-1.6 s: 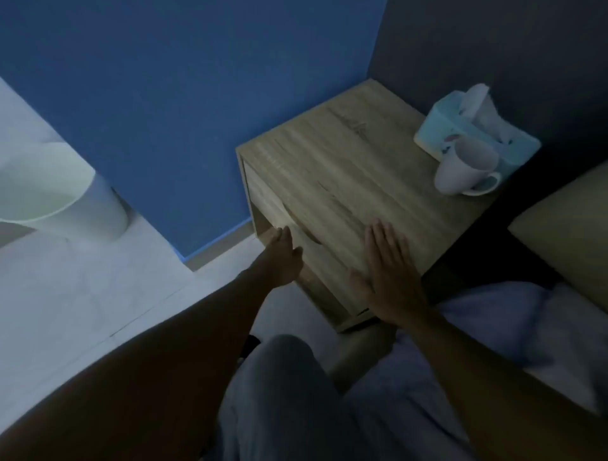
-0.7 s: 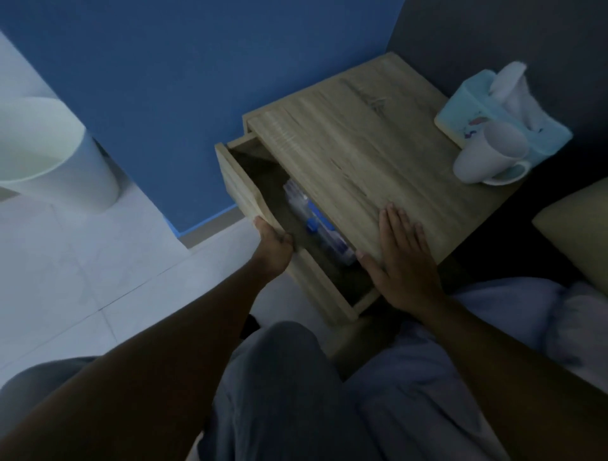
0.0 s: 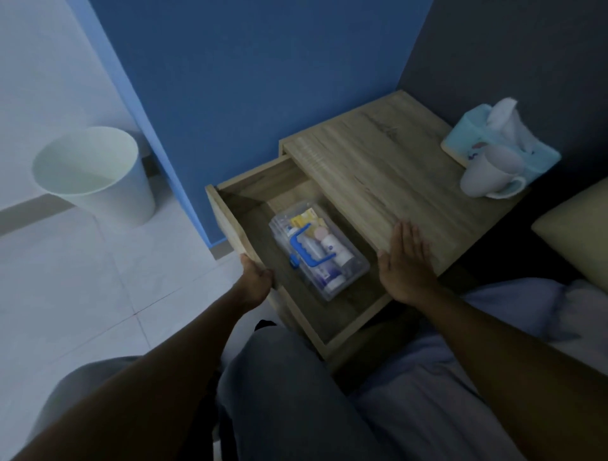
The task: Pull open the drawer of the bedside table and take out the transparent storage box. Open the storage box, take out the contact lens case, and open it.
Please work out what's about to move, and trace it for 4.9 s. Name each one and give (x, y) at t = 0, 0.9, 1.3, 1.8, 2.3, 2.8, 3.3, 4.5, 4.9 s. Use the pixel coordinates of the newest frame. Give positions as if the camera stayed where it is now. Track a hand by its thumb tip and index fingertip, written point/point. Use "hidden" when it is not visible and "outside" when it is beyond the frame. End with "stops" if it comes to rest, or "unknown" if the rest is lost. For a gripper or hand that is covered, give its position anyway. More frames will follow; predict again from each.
wooden drawer: (290, 257) (309, 266) stops
transparent storage box with blue handle: (318, 250) (313, 250) (301, 241) (324, 148) (342, 138) (339, 129) (336, 127) (344, 133) (338, 127)
left hand: (272, 269)/(247, 251) (286, 225)/(284, 224) (271, 199)/(273, 209) (281, 96)/(275, 123) (306, 97)/(304, 115) (320, 133)/(316, 147) (313, 155)/(314, 144) (308, 156)/(320, 118) (310, 159)/(321, 121)
right hand: (382, 252)/(402, 224) (339, 261)/(360, 252) (333, 251)/(343, 246) (365, 152)/(375, 152) (381, 137)/(387, 142) (349, 162)/(378, 125) (343, 171)/(377, 129) (419, 151)/(429, 140) (353, 118)/(350, 108)

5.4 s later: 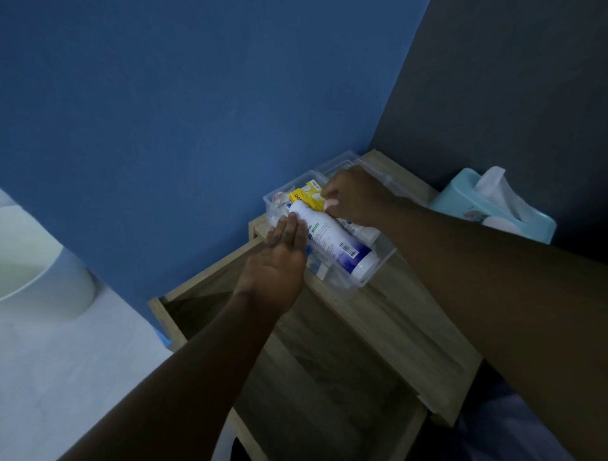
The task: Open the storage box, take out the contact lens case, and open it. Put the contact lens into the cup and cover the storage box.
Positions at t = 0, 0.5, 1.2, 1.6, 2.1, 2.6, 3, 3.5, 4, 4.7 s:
pink contact lens case lid: (330, 203) (390, 194) hidden hidden hidden hidden (591, 344) (479, 342) (465, 339) (456, 338)
small clear contact lens case: hidden (346, 211) outside outside outside (518, 296) (445, 316) (421, 313) stops
white mug: (502, 226) (502, 226) (502, 226) (502, 226) (502, 226) (502, 226) (502, 226) (502, 226) (502, 226) (490, 243)
left hand: (293, 257)/(301, 210) (296, 254)/(301, 212) outside/(578, 254) outside outside (510, 297)/(522, 273) (474, 333)/(448, 302) (435, 314)/(427, 303) (434, 316)/(418, 288) (409, 353)/(395, 305)
right hand: (327, 207)/(325, 195) (353, 204)/(353, 200) outside outside outside outside (492, 315)/(527, 324) (458, 348)/(460, 329) (453, 352)/(459, 322) (493, 256)/(504, 226)

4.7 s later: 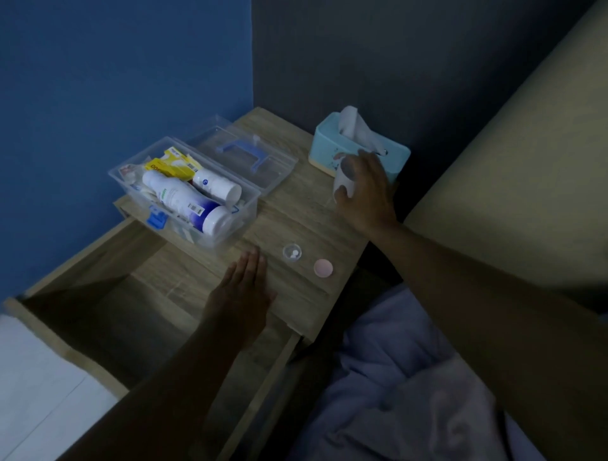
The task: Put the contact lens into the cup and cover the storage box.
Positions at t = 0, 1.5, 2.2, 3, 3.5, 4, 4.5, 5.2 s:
transparent storage box with blue handle: (187, 192) (187, 192) (187, 192) (183, 190) (175, 192) (177, 190) (173, 188) (170, 187)
white mug: (348, 179) (322, 220) (330, 220) stops
left hand: (277, 290)/(265, 252) (272, 298)/(263, 250) (172, 257)/(151, 207) (148, 249)/(142, 185) (130, 217)/(111, 145) (133, 225)/(125, 159) (137, 239)/(120, 164) (156, 223)/(141, 212)
right hand: (340, 189)/(348, 160) (309, 235)/(328, 195) (251, 205)/(257, 178) (262, 113)/(278, 128) (194, 232)/(208, 193) (201, 236)/(206, 201) (194, 238)/(205, 204) (187, 220)/(191, 190)

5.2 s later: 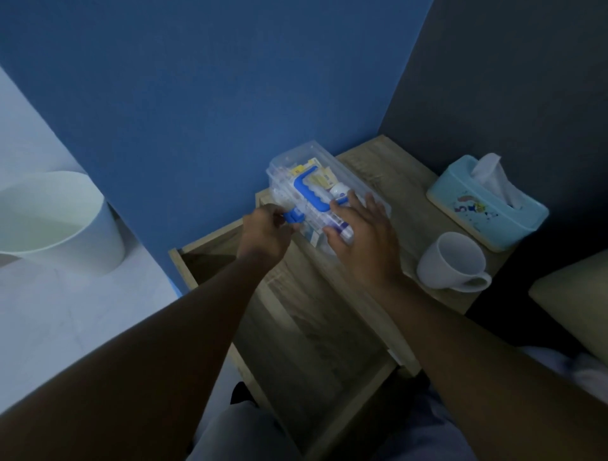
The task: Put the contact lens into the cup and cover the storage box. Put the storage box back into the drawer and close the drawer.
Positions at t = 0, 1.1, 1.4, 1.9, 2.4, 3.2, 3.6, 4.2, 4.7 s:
wooden drawer: (295, 337) (295, 337) (295, 337) (295, 337) (295, 337) (295, 337) (295, 337) (273, 325) (303, 300)
transparent storage box with blue handle: (321, 195) (327, 195) (329, 197) (315, 227) (274, 303) (285, 316) (280, 323) stops
left hand: (298, 222)/(286, 209) (268, 188)/(260, 178) (296, 165)/(278, 162) (277, 179)/(251, 180) (246, 256)/(225, 247) (260, 284)/(251, 265) (232, 321)/(211, 268) (246, 315)/(231, 295) (291, 283)/(272, 263)
right hand: (330, 226)/(337, 201) (364, 202)/(379, 187) (365, 204)/(365, 212) (359, 238)/(359, 242) (314, 314)/(320, 310) (322, 328)/(349, 320) (346, 324)/(344, 294) (363, 317)/(356, 289) (366, 317)/(357, 286)

